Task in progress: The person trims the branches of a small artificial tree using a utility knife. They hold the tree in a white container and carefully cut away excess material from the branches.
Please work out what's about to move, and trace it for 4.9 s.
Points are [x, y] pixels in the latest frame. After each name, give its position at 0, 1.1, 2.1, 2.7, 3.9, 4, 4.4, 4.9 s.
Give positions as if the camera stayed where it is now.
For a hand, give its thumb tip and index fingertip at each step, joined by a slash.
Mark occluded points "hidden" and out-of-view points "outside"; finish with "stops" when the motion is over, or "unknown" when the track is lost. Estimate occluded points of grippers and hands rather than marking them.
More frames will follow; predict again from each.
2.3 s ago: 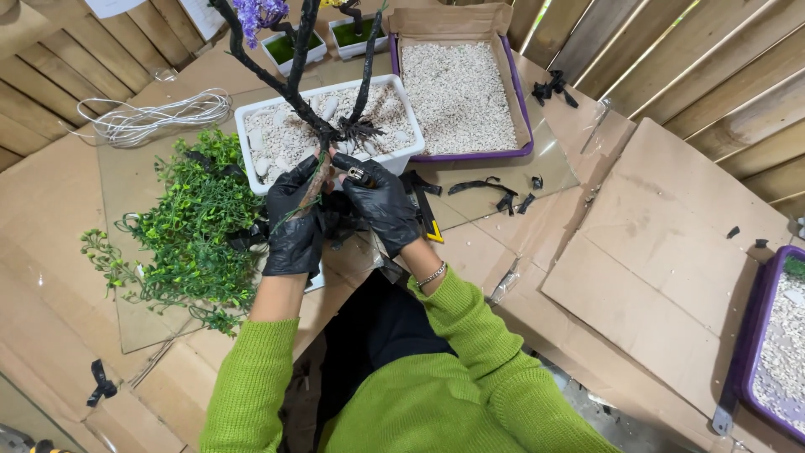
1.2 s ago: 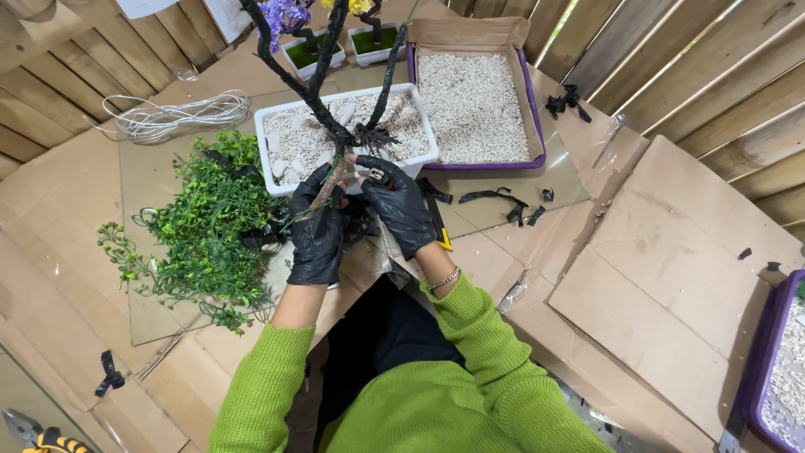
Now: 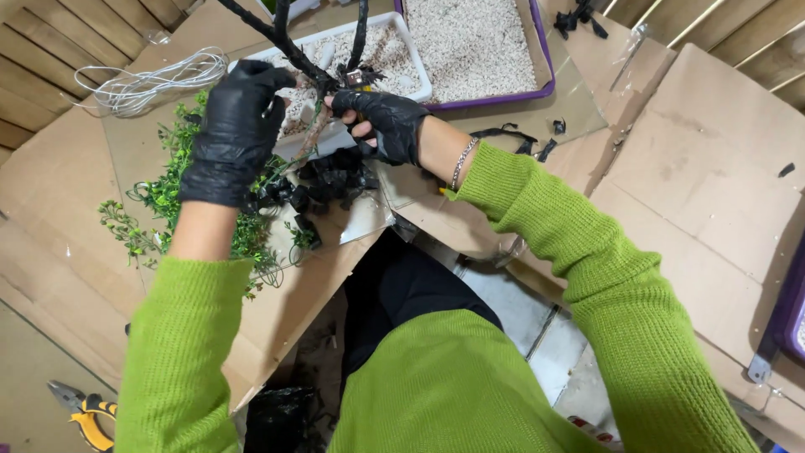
yellow lighter: [361, 82] [367, 173] [233, 148] hidden [205, 93] [216, 96] [151, 60] [144, 52]
left hand: [278, 92]/[297, 81] [313, 119]/[319, 98] [317, 166]/[291, 133] [310, 131]/[271, 114] [307, 82]/[314, 85] [302, 83]/[306, 78] [305, 75]/[314, 59] [315, 106]/[318, 81]
right hand: [333, 97]/[325, 98] [330, 119]/[322, 156] [371, 144]/[358, 181] [351, 172]/[336, 195] [351, 117]/[331, 131] [345, 131]/[334, 143] [355, 126]/[327, 143] [345, 111]/[332, 125]

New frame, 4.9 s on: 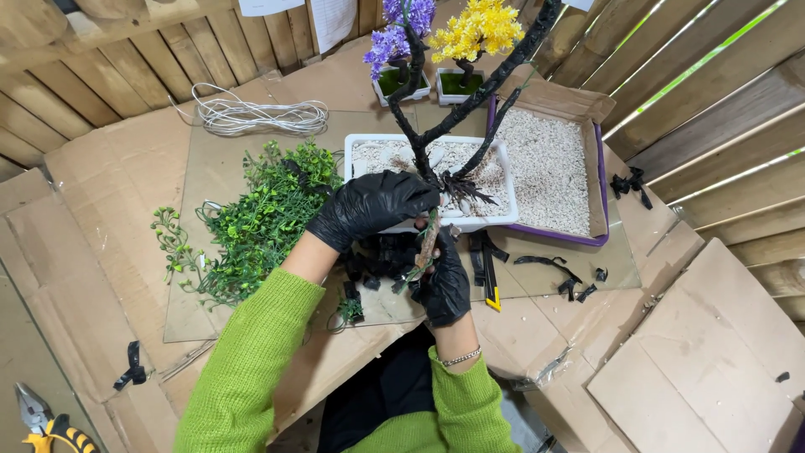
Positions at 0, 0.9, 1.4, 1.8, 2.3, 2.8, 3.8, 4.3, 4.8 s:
yellow lighter: [421, 234] [544, 293] [548, 312] [570, 325] stops
black plastic strip: [482, 250] [482, 250] [482, 250] [482, 250] [487, 255] [450, 242] [438, 231] [402, 269] [428, 249]
left hand: [416, 213]/[428, 196] [429, 222]/[438, 189] [431, 217]/[442, 192] [438, 212]/[439, 190] [436, 213]/[438, 198] [437, 211]/[439, 198] [430, 211]/[425, 196] [433, 202]/[430, 196] [431, 209]/[428, 194]
right hand: [436, 222]/[419, 229] [504, 275]/[514, 258] [511, 251]/[516, 241] [502, 255]/[503, 249] [507, 265]/[512, 249] [479, 235]/[483, 229] [435, 229]/[442, 228] [391, 276]/[411, 268] [439, 256]/[435, 248]

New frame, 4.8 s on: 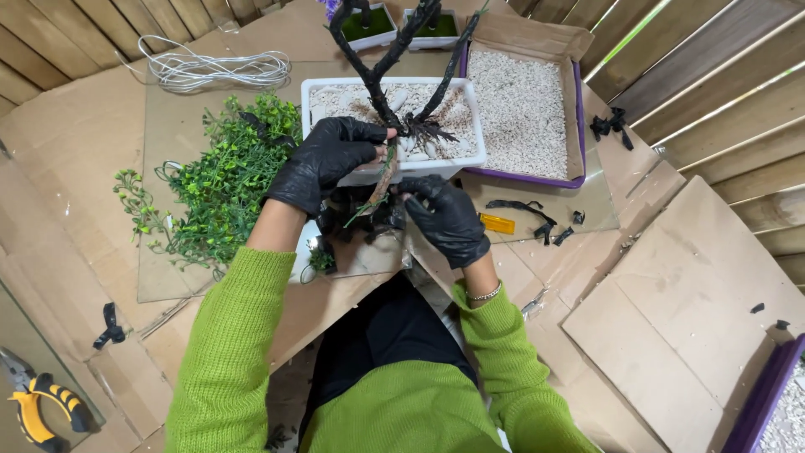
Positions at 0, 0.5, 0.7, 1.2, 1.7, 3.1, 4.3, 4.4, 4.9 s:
black plastic strip: [395, 191] [399, 156] [397, 158] [396, 152] [396, 154] [390, 147] [385, 130] [384, 128] [393, 134]
left hand: [391, 145]/[389, 131] [394, 148]/[397, 135] [402, 160]/[400, 136] [393, 164]/[395, 140] [384, 157]/[395, 137] [362, 146]/[390, 141] [362, 113]/[381, 112] [361, 119]/[372, 108] [352, 122]/[358, 106]
right hand: [404, 195]/[399, 187] [388, 169]/[395, 146] [383, 164]/[389, 148] [396, 163]/[400, 149] [399, 167]/[400, 144] [399, 149]/[399, 139] [402, 140]/[386, 130] [403, 141]/[388, 130] [410, 150]/[406, 122]

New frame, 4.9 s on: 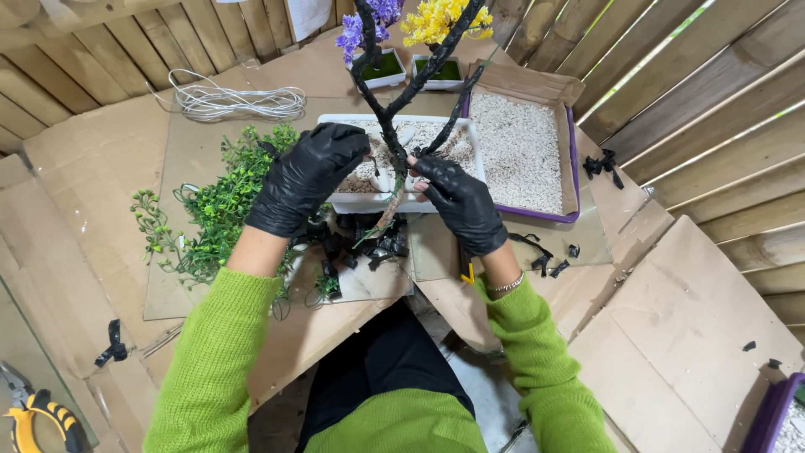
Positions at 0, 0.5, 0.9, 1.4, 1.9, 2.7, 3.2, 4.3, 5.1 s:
black plastic strip: [400, 167] [381, 241] [384, 251] [409, 229] [416, 229] [405, 209] [398, 190] [405, 186] [413, 186]
left hand: [362, 156]/[370, 142] [380, 222]/[376, 207] [375, 250]/[374, 229] [334, 206]/[335, 206] [404, 165]/[392, 180] [387, 182]/[387, 192] [398, 175]/[396, 164] [400, 182]/[412, 158] [402, 173]/[412, 159]
right hand: [416, 183]/[413, 158] [398, 226]/[383, 219] [402, 230]/[382, 235] [428, 217]/[431, 213] [428, 216]/[431, 212] [415, 198]/[416, 198] [405, 193]/[404, 190] [411, 190]/[397, 191] [427, 184]/[425, 185]

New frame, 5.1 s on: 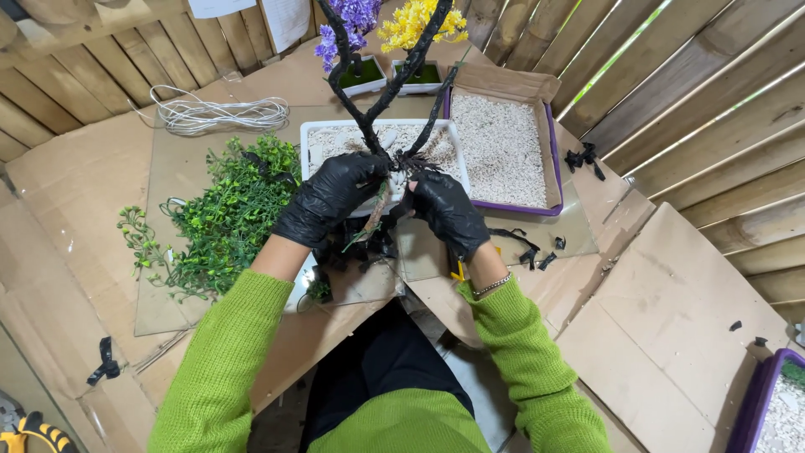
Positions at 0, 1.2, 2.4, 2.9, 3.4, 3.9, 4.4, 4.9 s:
black plastic strip: [396, 189] [389, 175] [387, 174] [386, 172] [392, 176] [400, 192] [408, 184] [402, 192]
left hand: [385, 177]/[393, 162] [389, 186]/[386, 174] [380, 182]/[372, 173] [374, 170]/[379, 154] [386, 188]/[394, 148] [373, 193]/[388, 164] [368, 201]/[386, 166] [377, 195]/[387, 168]
right hand: [409, 185]/[407, 187] [390, 182]/[388, 169] [390, 176]/[394, 164] [393, 174]/[394, 161] [394, 180]/[396, 162] [394, 193]/[397, 171] [428, 184]/[428, 163] [428, 202]/[421, 195]

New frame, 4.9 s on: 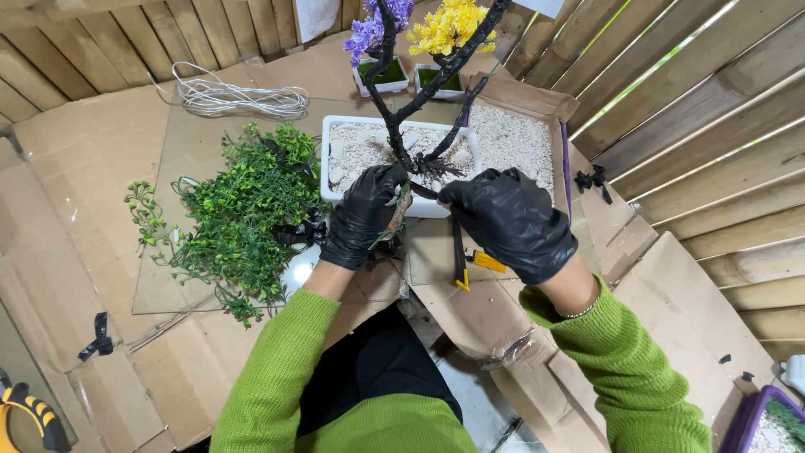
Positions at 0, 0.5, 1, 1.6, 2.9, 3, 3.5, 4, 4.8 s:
black plastic strip: [424, 191] [409, 182] [394, 170] hidden [364, 182] [359, 183] [366, 183] [365, 183] [364, 173]
left hand: [395, 192]/[409, 166] [397, 194]/[409, 166] [416, 192]/[405, 171] [402, 188]/[382, 191] [393, 191]/[399, 181] [393, 183]/[395, 181] [389, 179]/[390, 176] [391, 174]/[391, 175] [389, 178]/[381, 169]
right hand: [455, 203]/[447, 195] [409, 188]/[408, 172] [382, 148]/[389, 140] [359, 166]/[358, 158] [425, 189]/[421, 192] [418, 189]/[414, 189] [431, 184]/[432, 167] [407, 172]/[390, 155] [408, 178]/[395, 167]

